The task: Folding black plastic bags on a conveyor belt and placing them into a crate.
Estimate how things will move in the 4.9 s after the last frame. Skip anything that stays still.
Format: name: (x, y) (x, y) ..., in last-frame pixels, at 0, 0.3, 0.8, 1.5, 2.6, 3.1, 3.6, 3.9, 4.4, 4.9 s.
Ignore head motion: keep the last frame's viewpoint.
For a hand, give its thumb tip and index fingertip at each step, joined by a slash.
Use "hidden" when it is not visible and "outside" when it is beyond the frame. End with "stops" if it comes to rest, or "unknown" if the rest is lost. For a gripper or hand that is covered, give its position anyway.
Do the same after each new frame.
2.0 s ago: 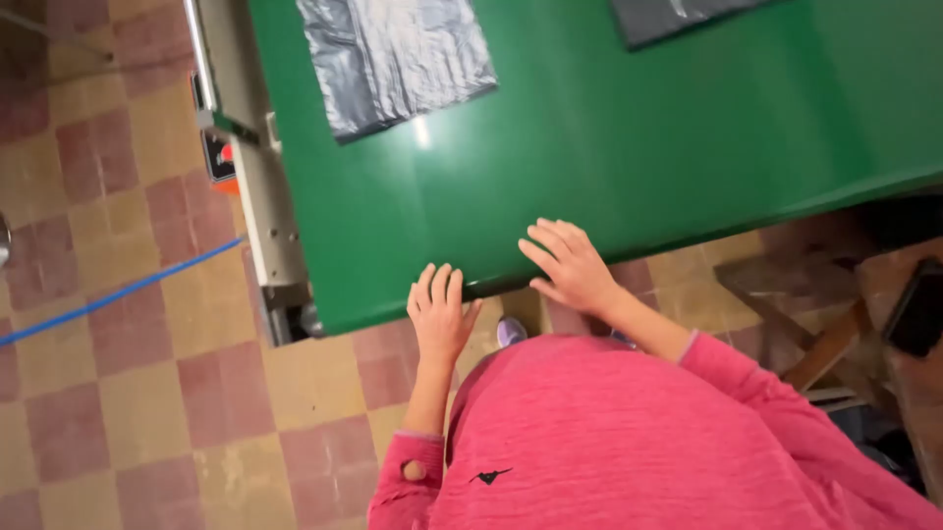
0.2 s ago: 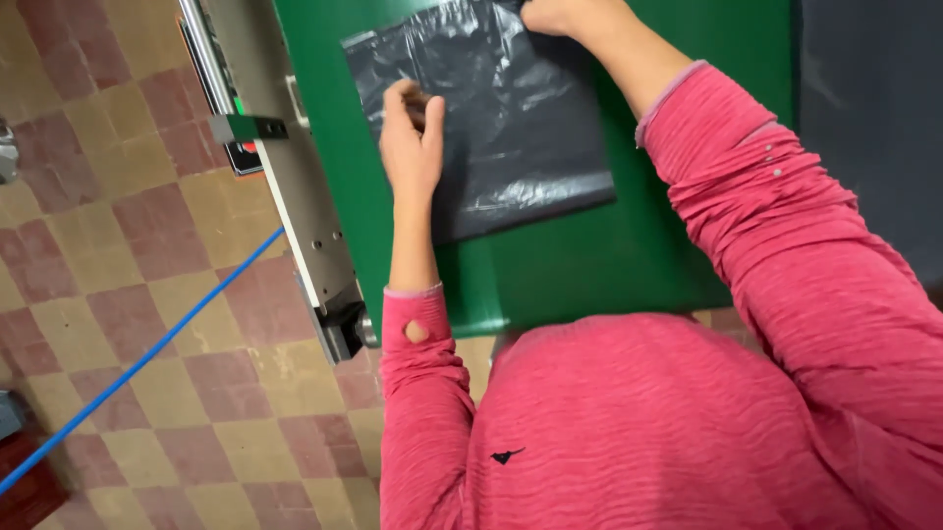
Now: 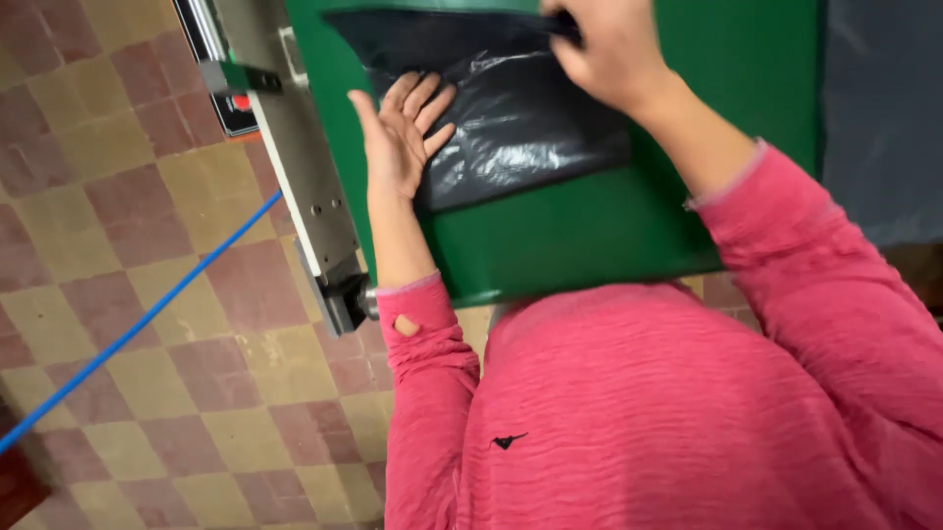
black plastic bag: (501, 110) (504, 107) (536, 132) (558, 133) (529, 176) stops
black plastic bag: (884, 118) (884, 118) (884, 118) (884, 118) outside (840, 7) outside outside outside (920, 16)
left hand: (354, 93)/(415, 72) (368, 124)/(383, 98) (494, 220)/(488, 219) (509, 121)/(476, 141) (876, 81)/(875, 71) outside outside outside (802, 111)/(803, 108) outside/(865, 32)

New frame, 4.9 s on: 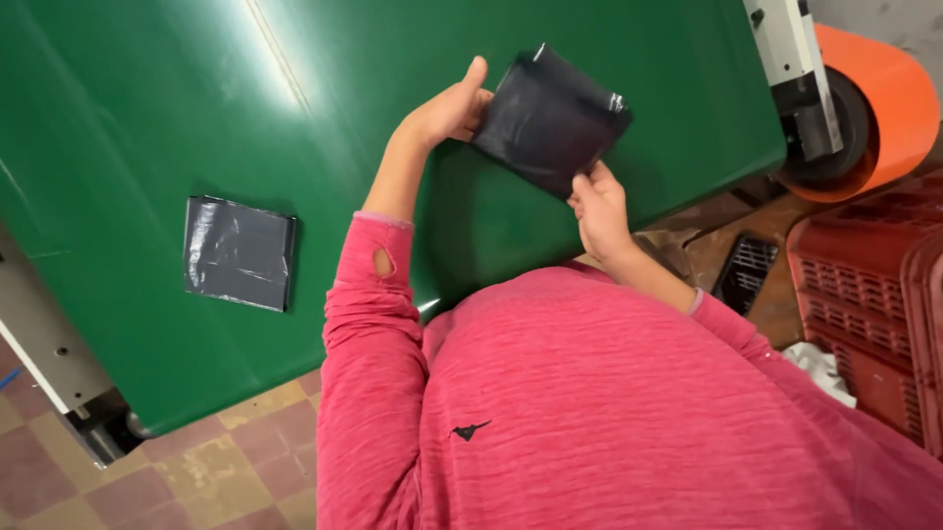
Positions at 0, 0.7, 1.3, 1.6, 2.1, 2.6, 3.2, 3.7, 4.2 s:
black plastic bag: (553, 121) (497, 186) (340, 241) (340, 251) (652, 294) outside hidden hidden hidden
black plastic bag: hidden hidden hidden hidden hidden hidden outside outside (562, 270)
left hand: (488, 70)/(507, 128) (458, 213)/(442, 191) (304, 220)/(275, 197) (322, 230)/(293, 216) (642, 313)/(654, 291) (653, 375)/(658, 357) (643, 380)/(645, 363) (564, 368)/(554, 341) (562, 379)/(567, 372)
right hand: (573, 180)/(566, 163) (511, 205)/(520, 160) (364, 257)/(363, 228) (358, 261)/(382, 208) (691, 315)/(700, 307) outside (920, 457)/(912, 454) (609, 326)/(600, 312) (656, 315)/(646, 301)

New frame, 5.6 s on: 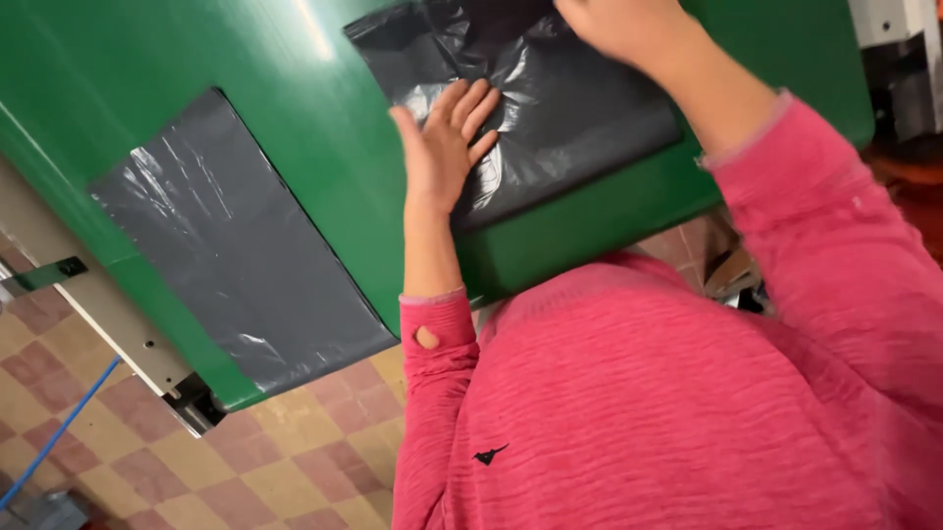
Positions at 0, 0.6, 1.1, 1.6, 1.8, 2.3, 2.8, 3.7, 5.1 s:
black plastic bag: (530, 106) (577, 131) (613, 175) (600, 189) (548, 202) (548, 202) (548, 202) (548, 202) hidden
black plastic bag: (243, 243) (243, 243) (243, 243) (243, 243) (243, 243) (336, 219) (334, 207) (343, 209) (364, 191)
left hand: (412, 108)/(471, 89) (518, 213)/(485, 187) (573, 210)/(561, 207) (539, 174)/(511, 173) (506, 278)/(485, 283) (292, 393)/(271, 379) (171, 374)/(200, 350) (220, 255)/(242, 234) (280, 245)/(289, 263)

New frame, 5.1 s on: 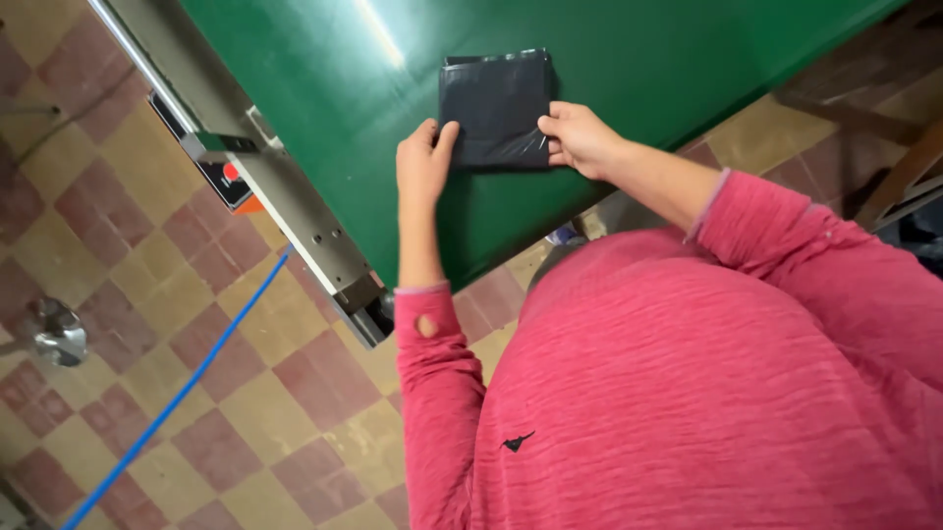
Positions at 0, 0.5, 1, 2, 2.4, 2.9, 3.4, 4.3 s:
black plastic bag: (497, 110) (550, 88) outside outside outside hidden hidden hidden
black plastic bag: hidden hidden hidden hidden hidden hidden outside (736, 157)
left hand: (445, 119)/(447, 145) (517, 92)/(490, 104) outside outside outside outside (919, 207)/(914, 182) (635, 330)/(625, 319)
right hand: (536, 118)/(525, 118) (574, 104)/(575, 98) outside outside outside outside outside (827, 242)/(819, 232)

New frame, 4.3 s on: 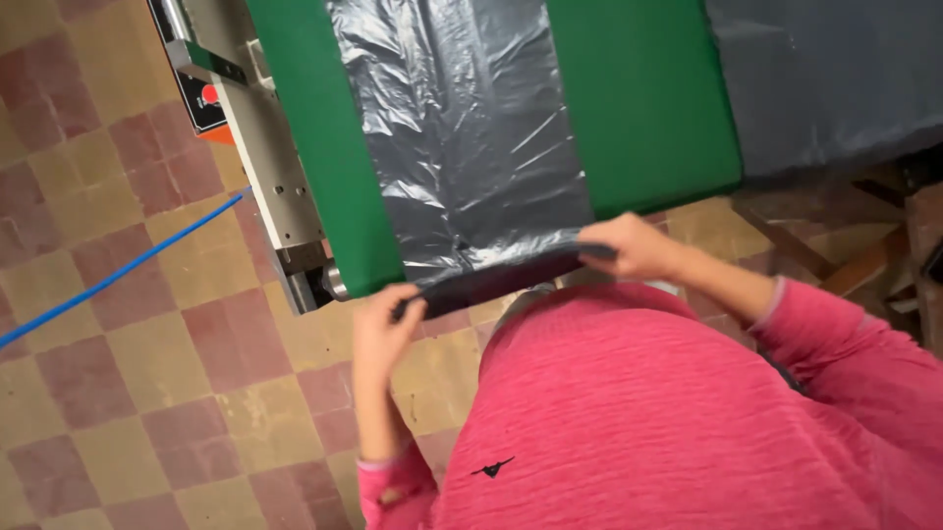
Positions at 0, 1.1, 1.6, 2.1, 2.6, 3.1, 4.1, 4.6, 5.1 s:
black plastic bag: (464, 147) (457, 47) (481, 86) (479, 59) (495, 93) (492, 118) (501, 70) stops
black plastic bag: (832, 85) (832, 85) (832, 85) (832, 85) (832, 85) (832, 85) outside outside outside
left hand: (418, 296)/(413, 285) (466, 97)/(454, 73) (368, 85)/(405, 69) (410, 132)/(382, 100) (465, 118)/(468, 133) (459, 121)/(438, 120) outside outside outside

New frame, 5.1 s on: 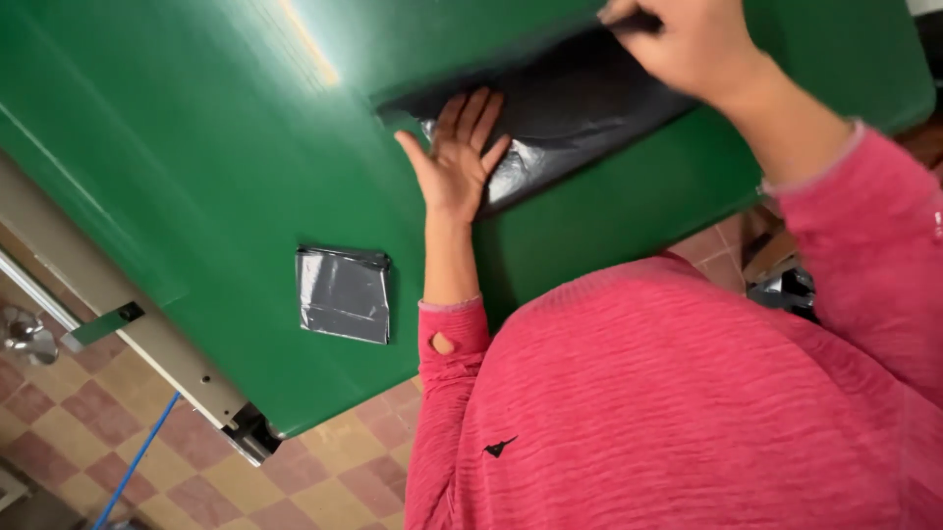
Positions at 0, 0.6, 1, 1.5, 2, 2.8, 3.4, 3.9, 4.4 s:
black plastic bag: (548, 115) (544, 90) (541, 140) (559, 94) (409, 227) (343, 253) (748, 352) hidden hidden
left hand: (403, 129)/(464, 95) (484, 187)/(477, 170) (501, 127)/(513, 149) (517, 82)/(485, 76) (365, 247)/(331, 245) (312, 235)/(279, 231) (587, 380)/(580, 371) (621, 352)/(614, 337) (589, 359)/(581, 349)

